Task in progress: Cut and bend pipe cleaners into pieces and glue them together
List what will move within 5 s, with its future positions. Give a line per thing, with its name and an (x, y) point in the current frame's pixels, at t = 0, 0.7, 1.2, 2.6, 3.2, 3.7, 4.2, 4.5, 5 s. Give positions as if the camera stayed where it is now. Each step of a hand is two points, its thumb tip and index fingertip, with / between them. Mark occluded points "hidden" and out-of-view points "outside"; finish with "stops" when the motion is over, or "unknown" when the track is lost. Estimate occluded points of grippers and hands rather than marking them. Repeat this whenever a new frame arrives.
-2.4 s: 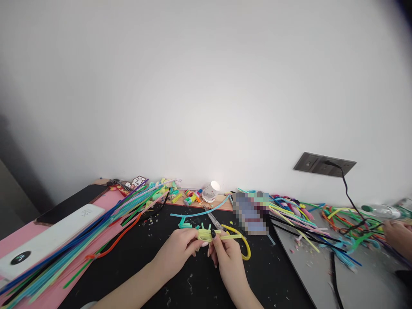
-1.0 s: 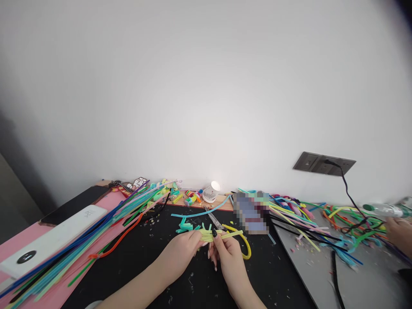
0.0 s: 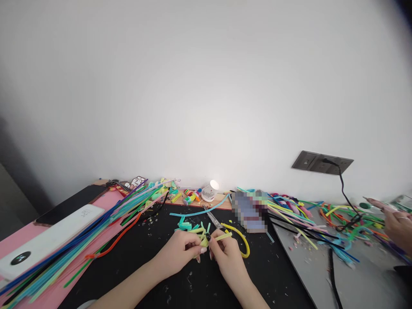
light yellow-green pipe cleaner: (209, 242) (204, 260) (199, 251) (201, 241) (204, 241) (204, 242) (202, 236) (204, 232) (204, 232)
left hand: (204, 249)/(201, 261) (208, 262)/(194, 269) (206, 239)/(198, 247) (201, 232)/(197, 239) (201, 237)/(203, 235) (199, 235)/(200, 240) (200, 230)/(198, 227) (202, 231)/(202, 228) (203, 234)/(207, 237)
right hand: (210, 236)/(214, 253) (209, 237)/(216, 251) (212, 234)/(214, 245) (207, 244)/(198, 241) (211, 235)/(207, 239) (210, 236)/(206, 242) (208, 237)/(206, 239) (210, 233)/(210, 238) (209, 236)/(210, 243)

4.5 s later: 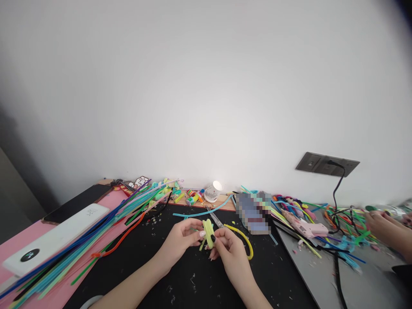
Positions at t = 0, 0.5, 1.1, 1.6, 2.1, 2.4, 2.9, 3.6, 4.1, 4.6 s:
light yellow-green pipe cleaner: (209, 233) (208, 233) (197, 220) (192, 215) (192, 213) (187, 210) (197, 218) (181, 207) (178, 206) (175, 204)
red and yellow handled scissors: (224, 228) (224, 228) (224, 230) (224, 230) (230, 228) (230, 231) (222, 231) (216, 238) (221, 241) (234, 230)
light blue pipe cleaner: (204, 213) (204, 213) (204, 213) (204, 213) (216, 201) (219, 229) (223, 228) (203, 206) stops
left hand: (206, 232)/(206, 229) (207, 235)/(211, 238) (199, 223)/(198, 228) (195, 219)/(193, 221) (191, 218)/(194, 216) (185, 214)/(187, 210) (197, 220)/(199, 225) (183, 211)/(184, 213) unknown
right hand: (214, 235)/(215, 239) (213, 238)/(214, 244) (228, 237)/(227, 227) (234, 249)/(232, 233) (231, 238)/(235, 240) (235, 241)/(238, 242) (227, 239)/(228, 236) (225, 247)/(226, 245) (230, 248)/(234, 254) (238, 238)/(242, 242)

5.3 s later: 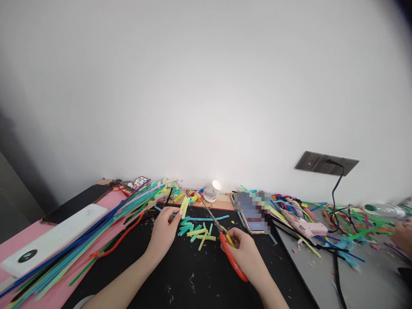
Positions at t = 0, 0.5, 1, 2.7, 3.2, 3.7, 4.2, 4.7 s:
light yellow-green pipe cleaner: (184, 208) (188, 213) (188, 210) (200, 219) (200, 221) (200, 223) (190, 219) (189, 223)
red and yellow handled scissors: (223, 233) (215, 240) (212, 244) hidden hidden (213, 240) (220, 234) (219, 233)
left hand: (182, 211)/(182, 214) (192, 217)/(186, 225) (190, 216)/(185, 223) (204, 226)/(195, 235) (204, 227)/(197, 237) (204, 230)/(195, 237) (189, 222)/(184, 234) (194, 237)/(190, 239)
right hand: (224, 241)/(230, 246) (221, 244)/(210, 263) (219, 244)/(208, 274) unknown

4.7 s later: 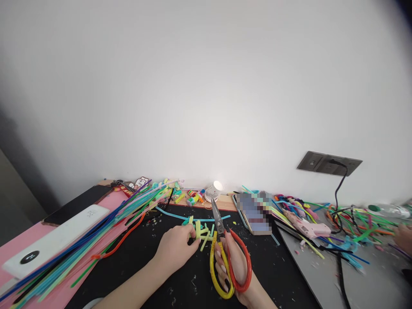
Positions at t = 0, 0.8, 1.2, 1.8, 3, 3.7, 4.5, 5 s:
light yellow-green pipe cleaner: (191, 224) (210, 240) (210, 242) (206, 238) (187, 217) (194, 224) (198, 231) (197, 232)
red and yellow handled scissors: (222, 235) (230, 230) (221, 235) (228, 232) (215, 247) (216, 248) (214, 245) (218, 241)
left hand: (196, 239)/(192, 241) (209, 249)/(205, 250) (210, 253)/(207, 243) (205, 240)/(208, 236) (188, 213)/(183, 226) (199, 222)/(191, 234) (202, 226)/(198, 239) (203, 227)/(194, 241)
right hand: (228, 227)/(220, 254) (212, 240)/(219, 241) (211, 246)/(213, 248) (219, 242)/(220, 240) (218, 248)/(219, 269) (217, 246)/(220, 270) (212, 242)/(217, 267) unknown

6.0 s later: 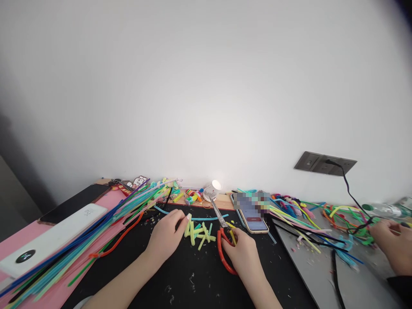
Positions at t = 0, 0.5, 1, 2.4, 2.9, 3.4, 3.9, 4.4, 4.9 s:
pink pipe cleaner: hidden hidden hidden (224, 219) (236, 252) (234, 256) (217, 236) (218, 237) (222, 239)
bunch of short yellow-green pipe cleaner pieces: (202, 233) (202, 233) (202, 233) (202, 233) (197, 231) (190, 220) (187, 219) (179, 212) (182, 213)
left hand: (187, 216)/(183, 227) (154, 206)/(156, 202) (156, 204)/(156, 205) (175, 213)/(181, 210) (190, 233)/(185, 230) (184, 217)/(185, 222) (184, 213)/(184, 223) (180, 210)/(183, 207) (182, 209)/(186, 211)
right hand: (228, 238)/(227, 242) (230, 240)/(227, 239) (230, 240)/(228, 241) (248, 222)/(247, 219) (244, 222)/(242, 235) (240, 223)/(236, 233) (212, 240)/(214, 239) (215, 241)/(221, 238) (217, 240)/(211, 236)

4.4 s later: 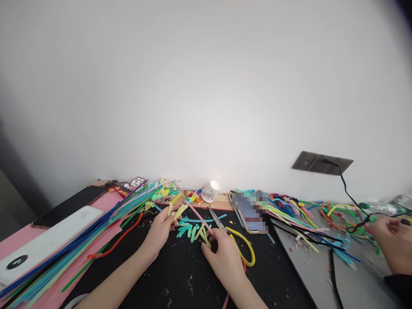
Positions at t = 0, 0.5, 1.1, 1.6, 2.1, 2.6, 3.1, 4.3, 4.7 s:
pink pipe cleaner: (216, 239) (220, 240) (222, 241) (222, 243) (223, 243) (222, 245) (230, 247) (225, 244) (231, 253)
bunch of short yellow-green pipe cleaner pieces: (176, 213) (180, 214) (186, 225) (187, 220) (189, 222) (190, 223) (167, 205) (155, 229) (155, 229)
short mint green pipe cleaner piece: hidden hidden hidden hidden hidden hidden (193, 233) (191, 233) (190, 221)
left hand: (177, 211)/(181, 208) (179, 210)/(183, 212) (187, 233)/(182, 233) (192, 220)/(188, 230) (195, 224)/(191, 235) (194, 221)/(190, 230) (169, 211)/(172, 211) (192, 235)/(193, 239) (193, 224)/(186, 225)
right hand: (213, 242)/(219, 239) (215, 241)/(209, 237) (212, 240)/(208, 237) (212, 240)/(208, 238) (209, 239)/(208, 236) (207, 236)/(207, 241) (228, 224)/(223, 237) (222, 226)/(214, 233) (226, 225)/(219, 216)

